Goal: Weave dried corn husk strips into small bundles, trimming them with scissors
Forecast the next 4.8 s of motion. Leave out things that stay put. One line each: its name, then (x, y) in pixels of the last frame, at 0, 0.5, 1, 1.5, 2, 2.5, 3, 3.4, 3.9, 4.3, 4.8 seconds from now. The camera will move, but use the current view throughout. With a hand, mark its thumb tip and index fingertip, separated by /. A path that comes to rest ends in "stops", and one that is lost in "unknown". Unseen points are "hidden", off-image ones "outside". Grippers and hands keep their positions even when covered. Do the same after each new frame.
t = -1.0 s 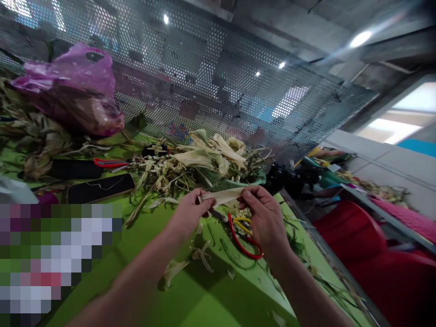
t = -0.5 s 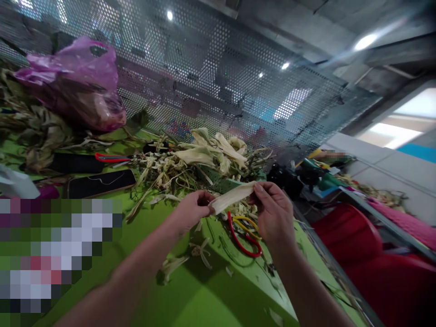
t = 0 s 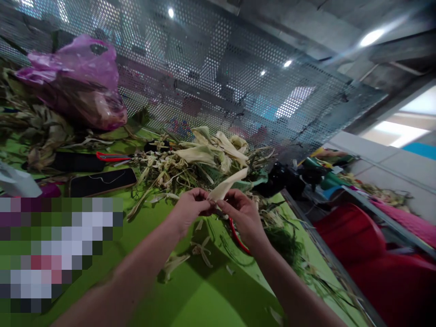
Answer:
pale corn husk strip: (225, 186) (215, 184) (218, 183) (220, 184) (216, 183) (213, 189) (213, 185) stops
left hand: (218, 202)/(209, 200) (218, 198)/(212, 199) (220, 199)/(214, 201) (224, 199)/(218, 201) stops
right hand: (220, 201)/(221, 197) (226, 201)/(225, 197) (220, 204)/(222, 204) (223, 203)/(226, 201) (224, 201)/(226, 198) (221, 201)/(223, 204) (220, 203)/(221, 204) (221, 203)/(223, 201) (222, 205)/(220, 204) stops

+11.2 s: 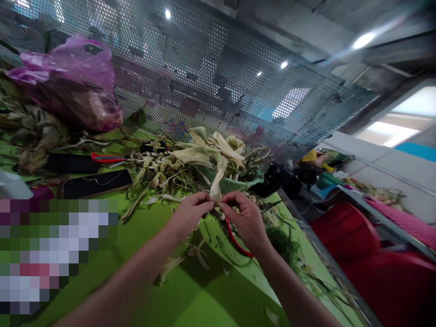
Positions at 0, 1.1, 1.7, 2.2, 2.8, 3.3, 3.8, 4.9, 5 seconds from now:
pale corn husk strip: (216, 188) (214, 191) (217, 191) (212, 193) (214, 192) (211, 193) (212, 194) (213, 198) (215, 199)

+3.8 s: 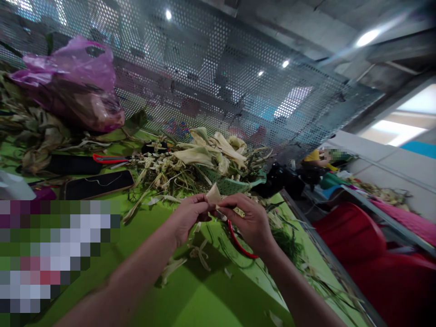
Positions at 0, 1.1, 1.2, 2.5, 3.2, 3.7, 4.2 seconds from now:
pale corn husk strip: (214, 195) (215, 199) (216, 200) (219, 201) (214, 205) (221, 205) (217, 201)
left hand: (217, 207)/(217, 204) (218, 203)/(222, 204) (218, 203)/(224, 205) (221, 204)/(221, 211) (216, 204)/(214, 203) (224, 206)/(221, 211) (218, 200)/(216, 210)
right hand: (222, 208)/(220, 207) (223, 206)/(223, 206) (223, 205)/(225, 207) (224, 204)/(225, 208) (222, 206)/(220, 206) (226, 202)/(227, 199) (222, 200)/(221, 201)

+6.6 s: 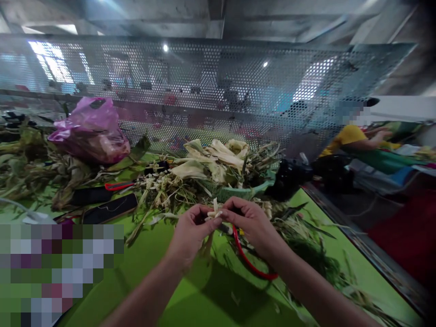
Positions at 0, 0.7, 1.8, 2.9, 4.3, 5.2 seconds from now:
pale corn husk strip: (215, 213) (211, 214) (212, 214) (189, 203) (241, 253) (216, 218)
small folded corn husk bundle: (210, 232) (205, 238) (206, 236) (177, 218) (230, 265) (217, 226)
left hand: (225, 218)/(216, 216) (217, 216)/(212, 216) (218, 214)/(215, 217) (187, 196)/(184, 197) (237, 254)/(235, 250) (218, 222)/(214, 223)
right hand: (220, 210)/(223, 217) (220, 212)/(220, 216) (220, 211)/(220, 208) (220, 243)/(218, 245) (278, 201)/(271, 193) (257, 192)/(258, 187)

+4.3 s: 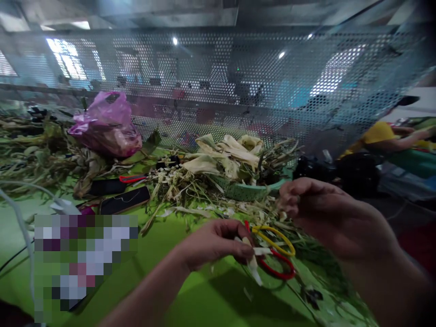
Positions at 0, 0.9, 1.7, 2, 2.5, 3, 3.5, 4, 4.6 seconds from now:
pale corn husk strip: (260, 251) (232, 214) (232, 212) (233, 213) (227, 209) (230, 215) (232, 213) (230, 215) (226, 207)
small folded corn husk bundle: (251, 262) (233, 222) (235, 218) (238, 210) (229, 203) (235, 210) (237, 218) (234, 220) (233, 206)
left hand: (257, 252)/(253, 247) (234, 218)/(229, 219) (233, 213)/(231, 213) (236, 216)/(233, 216) (228, 207)/(225, 208) (237, 214)/(231, 216) (237, 215)/(233, 216) (233, 216)/(228, 217) (229, 209)/(223, 209)
right hand: (304, 200)/(296, 191) (278, 189)/(278, 184) (242, 210)/(235, 204) (242, 213)/(234, 202) (248, 208)/(246, 212) (240, 214)/(236, 213) (239, 211)/(239, 216) (243, 223)/(238, 227) (237, 215)/(234, 219)

